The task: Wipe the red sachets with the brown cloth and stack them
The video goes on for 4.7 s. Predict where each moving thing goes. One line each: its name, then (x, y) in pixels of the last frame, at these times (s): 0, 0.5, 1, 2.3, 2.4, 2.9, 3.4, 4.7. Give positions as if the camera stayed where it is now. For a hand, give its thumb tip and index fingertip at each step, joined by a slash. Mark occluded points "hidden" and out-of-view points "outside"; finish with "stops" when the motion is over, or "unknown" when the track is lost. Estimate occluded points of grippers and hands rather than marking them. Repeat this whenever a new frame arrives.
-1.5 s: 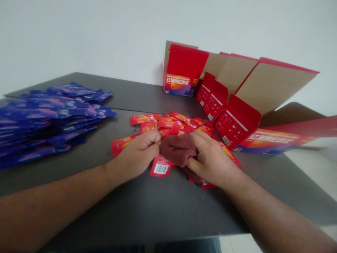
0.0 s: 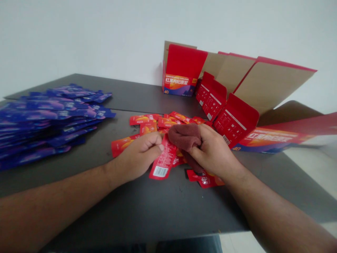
brown cloth: (185, 138) (177, 147) (180, 144) (165, 179) (171, 161) (174, 155) (190, 131) (176, 149)
red sachet: (164, 158) (161, 163) (162, 161) (166, 143) (166, 138) (164, 140) (162, 146) (144, 99)
left hand: (163, 146)/(156, 153) (163, 145)/(156, 153) (162, 145)/(155, 152) (160, 140)/(154, 149) (160, 140)/(155, 149) (160, 141)/(153, 147) (158, 137)/(151, 143) (142, 102)/(141, 100)
right hand: (187, 146)/(186, 141) (187, 151)/(185, 147) (187, 152)/(186, 148) (175, 169)/(169, 164) (179, 161)/(174, 157) (185, 158)/(184, 157) (192, 136)/(189, 129) (188, 153)/(186, 150)

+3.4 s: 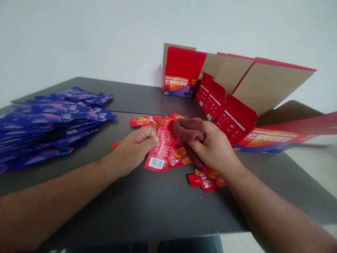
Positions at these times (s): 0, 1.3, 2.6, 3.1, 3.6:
brown cloth: (189, 132) (175, 150) stops
red sachet: (161, 148) (145, 100) stops
left hand: (158, 138)/(150, 144) (142, 104)/(141, 101) (142, 104)/(140, 102) stops
right hand: (191, 138)/(188, 131) (186, 154)/(185, 151) stops

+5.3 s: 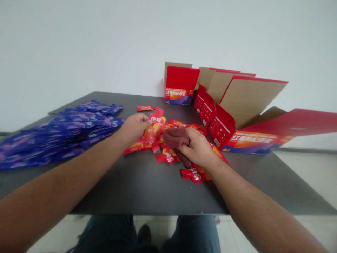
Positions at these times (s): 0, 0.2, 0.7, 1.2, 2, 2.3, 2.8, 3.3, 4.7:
brown cloth: (176, 139) (175, 138) (170, 131) (172, 138) (172, 138) (173, 137) (167, 152) (169, 145) (168, 150)
red sachet: (154, 125) (164, 148) (170, 149) (168, 157) (166, 159) (166, 159) (165, 144) (164, 159) (164, 142)
left hand: (150, 121)/(151, 124) (166, 136)/(163, 138) (166, 137)/(161, 139) (164, 140)/(162, 144) (163, 143)/(161, 146) (163, 143)/(161, 146) (163, 143)/(158, 146) (162, 141)/(158, 144) (161, 141)/(157, 143)
right hand: (178, 144)/(174, 136) (178, 143)/(174, 136) (176, 135)/(175, 133) (178, 141)/(178, 140) (179, 143)/(178, 142) (180, 142)/(178, 141) (176, 150)/(175, 149) (177, 146)/(176, 146) (176, 150)/(174, 149)

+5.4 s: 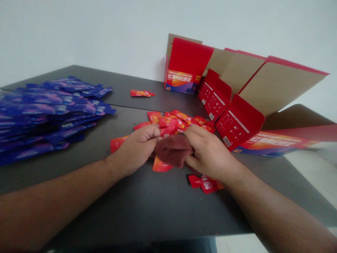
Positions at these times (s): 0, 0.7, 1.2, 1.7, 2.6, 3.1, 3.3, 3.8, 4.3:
brown cloth: (173, 150) (183, 131) (173, 151) (163, 169) (161, 174) (169, 152) (164, 166) (165, 161) (170, 150)
red sachet: (166, 138) (164, 155) (164, 146) (164, 137) (164, 137) (164, 137) (164, 136) (165, 135) (164, 133)
right hand: (185, 149)/(182, 147) (187, 141)/(186, 135) (183, 154)/(181, 151) (175, 164)/(171, 161) (175, 163)/(170, 158) (180, 154)/(176, 150) (177, 160)/(173, 156) (177, 158)/(173, 153) (179, 154)/(176, 149)

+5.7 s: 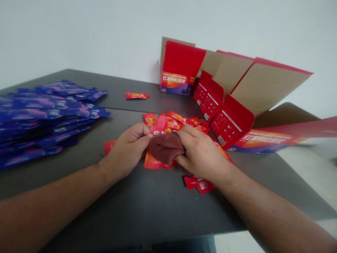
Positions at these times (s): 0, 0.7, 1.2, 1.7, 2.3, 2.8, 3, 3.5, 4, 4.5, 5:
brown cloth: (166, 148) (163, 154) (167, 148) (163, 154) (161, 163) (165, 150) (160, 164) (160, 162) (165, 150) (162, 156) (165, 153)
red sachet: hidden hidden (158, 134) (159, 135) (159, 137) (158, 134) (159, 137) (159, 137) (158, 134) (158, 136) (158, 142)
right hand: (176, 153)/(172, 148) (174, 155)/(171, 150) (176, 152)/(174, 148) (174, 155)/(172, 151) (172, 159)/(167, 153) (176, 152)/(174, 147) (173, 161)/(168, 155) (173, 159)/(169, 154) (175, 153)/(173, 149) (174, 156)/(171, 151) (179, 152)/(175, 147)

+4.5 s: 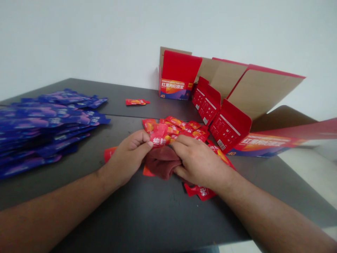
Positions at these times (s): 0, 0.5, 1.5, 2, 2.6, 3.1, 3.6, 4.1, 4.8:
brown cloth: (162, 162) (165, 159) (175, 140) (169, 148) (166, 159) (164, 159) (158, 172) (168, 154) (174, 142)
red sachet: (158, 141) (158, 148) (156, 162) (157, 154) (157, 145) (158, 143) (157, 143) (153, 165) (155, 164)
right hand: (174, 162)/(171, 157) (179, 158)/(175, 153) (181, 148)/(179, 144) (181, 152)/(179, 147) (178, 159)/(174, 154) (175, 161)/(172, 156) (168, 168)/(166, 162) (179, 155)/(178, 151) (183, 148)/(180, 143)

